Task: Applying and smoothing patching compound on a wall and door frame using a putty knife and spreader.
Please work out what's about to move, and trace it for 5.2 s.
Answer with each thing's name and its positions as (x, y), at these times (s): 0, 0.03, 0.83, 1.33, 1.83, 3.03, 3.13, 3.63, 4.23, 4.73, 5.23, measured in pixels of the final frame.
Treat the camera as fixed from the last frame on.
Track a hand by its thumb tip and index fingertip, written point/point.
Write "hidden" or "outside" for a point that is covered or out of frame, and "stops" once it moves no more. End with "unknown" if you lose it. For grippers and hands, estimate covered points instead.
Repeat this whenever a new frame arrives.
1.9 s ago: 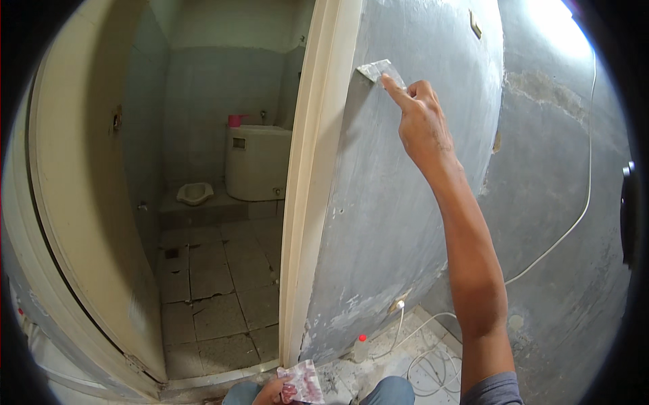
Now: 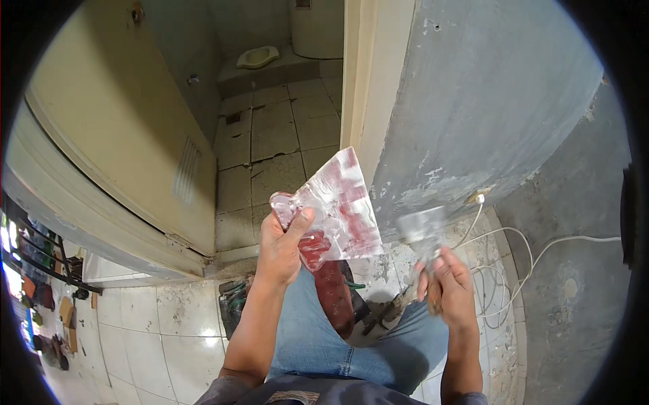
metal putty knife with wooden handle: (428, 251) (417, 261) (387, 277) (393, 282) (442, 212) (467, 63) (473, 70) (467, 57) (465, 72) (457, 97) (443, 123)
red plastic spreader smeared with white compound: (332, 213) (327, 213) (341, 252) (335, 257) (348, 255) (347, 261) (346, 259) (344, 263) (342, 262) (340, 262) (335, 259)
left hand: (310, 211)/(317, 206) (307, 212)/(314, 205) (322, 262)/(336, 248) (311, 273)/(332, 257) (332, 251)/(335, 249) (331, 252)/(333, 251) (330, 252)/(332, 251) (328, 251)/(329, 249) (326, 253)/(328, 253) (324, 252)/(326, 250) (318, 247)/(318, 248)
right hand: (441, 258)/(436, 241) (433, 264)/(425, 250) (399, 269)/(376, 267) (407, 274)/(381, 275) (458, 218)/(434, 208) (481, 91)/(463, 55) (487, 96)/(469, 59) (491, 97)/(462, 49) (483, 113)/(463, 67) (470, 136)/(460, 88) (449, 164)/(446, 114)

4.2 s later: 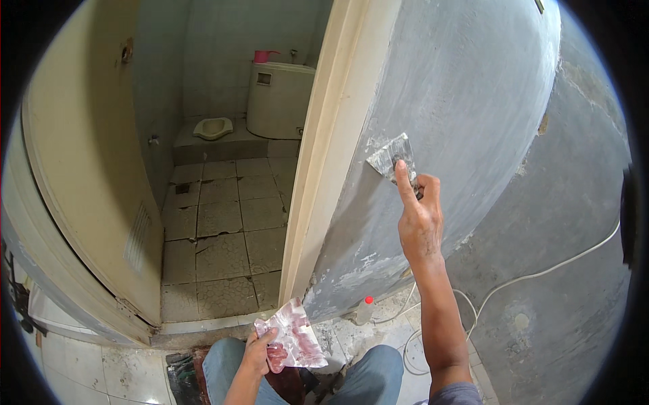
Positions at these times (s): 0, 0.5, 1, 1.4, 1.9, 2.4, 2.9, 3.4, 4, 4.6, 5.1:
metal putty knife with wooden handle: (402, 169) (393, 192) (380, 216) (398, 141) (388, 188) (363, 241) (370, 244) (336, 332) (333, 336) (333, 353) (335, 356)
red plastic spreader smeared with white compound: (290, 338) (289, 338) (283, 335) (286, 338) (286, 339) (277, 338) (261, 331) (261, 328) (291, 339) (292, 320) (296, 335)
left hand: (275, 330)/(276, 330) (273, 329)/(274, 328) (267, 325)/(266, 325) (270, 327)/(269, 329) (273, 327)/(272, 329) (262, 328)/(260, 330) (245, 321)/(244, 322) (246, 318)/(246, 316) (276, 322)/(278, 322) (280, 328)/(284, 318) (279, 346)/(294, 334)
right hand: (416, 202)/(401, 166) (404, 224)/(396, 185) (384, 249)/(382, 208) (413, 187)/(404, 142) (399, 222)/(389, 182) (369, 273)/(365, 237) (368, 274)/(372, 243) (343, 335)/(336, 326) (352, 342)/(335, 334) (340, 349)/(325, 352) (343, 348)/(326, 352)

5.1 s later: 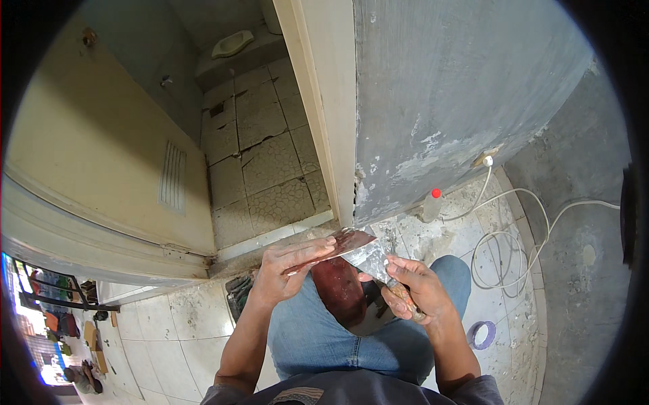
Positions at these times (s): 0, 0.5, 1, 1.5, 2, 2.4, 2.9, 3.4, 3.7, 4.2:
metal putty knife with wooden handle: (383, 274) (493, 210) hidden hidden hidden hidden hidden outside (483, 367) (463, 327)
red plastic spreader smeared with white compound: (335, 248) (338, 215) (439, 205) (546, 93) (419, 74) (575, 170) hidden hidden (512, 263) (453, 281)
left hand: (315, 263)/(329, 248) (292, 236)/(308, 217) (297, 113)/(316, 155) outside/(447, 14) outside/(350, 14) (540, 47)/(531, 78) unknown
right hand: (393, 264)/(372, 269) (519, 207)/(475, 205) unknown

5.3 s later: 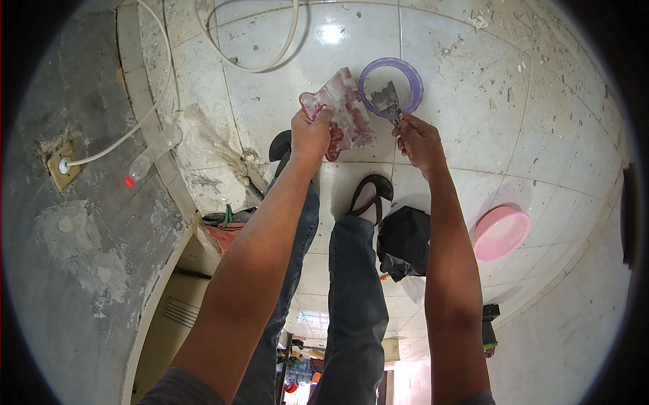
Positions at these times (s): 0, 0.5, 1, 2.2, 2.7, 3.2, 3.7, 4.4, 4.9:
metal putty knife with wooden handle: (393, 113) (512, 190) hidden hidden hidden hidden hidden hidden hidden
red plastic spreader smeared with white compound: (339, 114) (357, 144) hidden hidden hidden hidden hidden hidden hidden
left hand: (332, 108)/(335, 111) (313, 114)/(321, 112) unknown
right hand: (403, 124)/(396, 116) (526, 209)/(495, 205) unknown

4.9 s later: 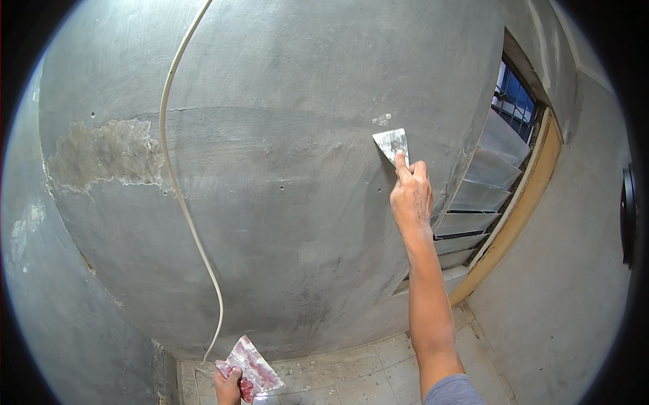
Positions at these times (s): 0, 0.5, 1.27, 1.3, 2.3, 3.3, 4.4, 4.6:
metal putty knife with wooden handle: (399, 157) (391, 147) (404, 149) (401, 143) (329, 337) (333, 367) (376, 297) (389, 262)
red plastic spreader smeared with white compound: (249, 369) (248, 371) (250, 370) (250, 369) (285, 343) (276, 331) (239, 356) (236, 361)
left hand: (239, 371)/(237, 370) (238, 372)/(237, 370) (238, 371)/(237, 369) (239, 370)/(237, 369) (264, 332)/(273, 324) (263, 341)/(263, 326) (229, 365)/(231, 362) (227, 365)/(228, 368)
right hand: (405, 175)/(402, 153) (389, 168)/(391, 142) (407, 174)/(403, 153) (406, 170)/(402, 149) (342, 341)/(323, 331) (343, 364)/(331, 365) (383, 299)/(372, 295) (395, 264)/(383, 260)

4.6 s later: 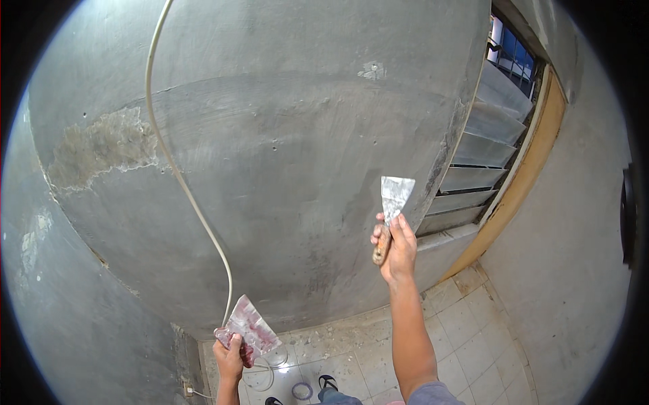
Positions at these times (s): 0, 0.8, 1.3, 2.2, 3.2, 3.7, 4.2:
metal putty knife with wooden handle: (390, 216) (379, 167) (376, 168) (382, 163) (388, 169) (391, 184) (355, 287)
red plastic spreader smeared with white compound: (247, 330) (241, 338) (240, 334) (244, 340) (256, 328) (269, 326) (304, 312)
left hand: (239, 335)/(240, 338) (232, 341)/(232, 342) (229, 335)/(229, 336) (233, 341)/(231, 340) (245, 332)/(242, 332) (257, 327)/(255, 327) (283, 305)/(286, 300)
right hand: (397, 216)/(385, 213) (374, 182)/(381, 166) (369, 185)/(378, 164) (381, 182)/(383, 159) (398, 190)/(388, 166) (400, 203)/(390, 181) (360, 297)/(349, 295)

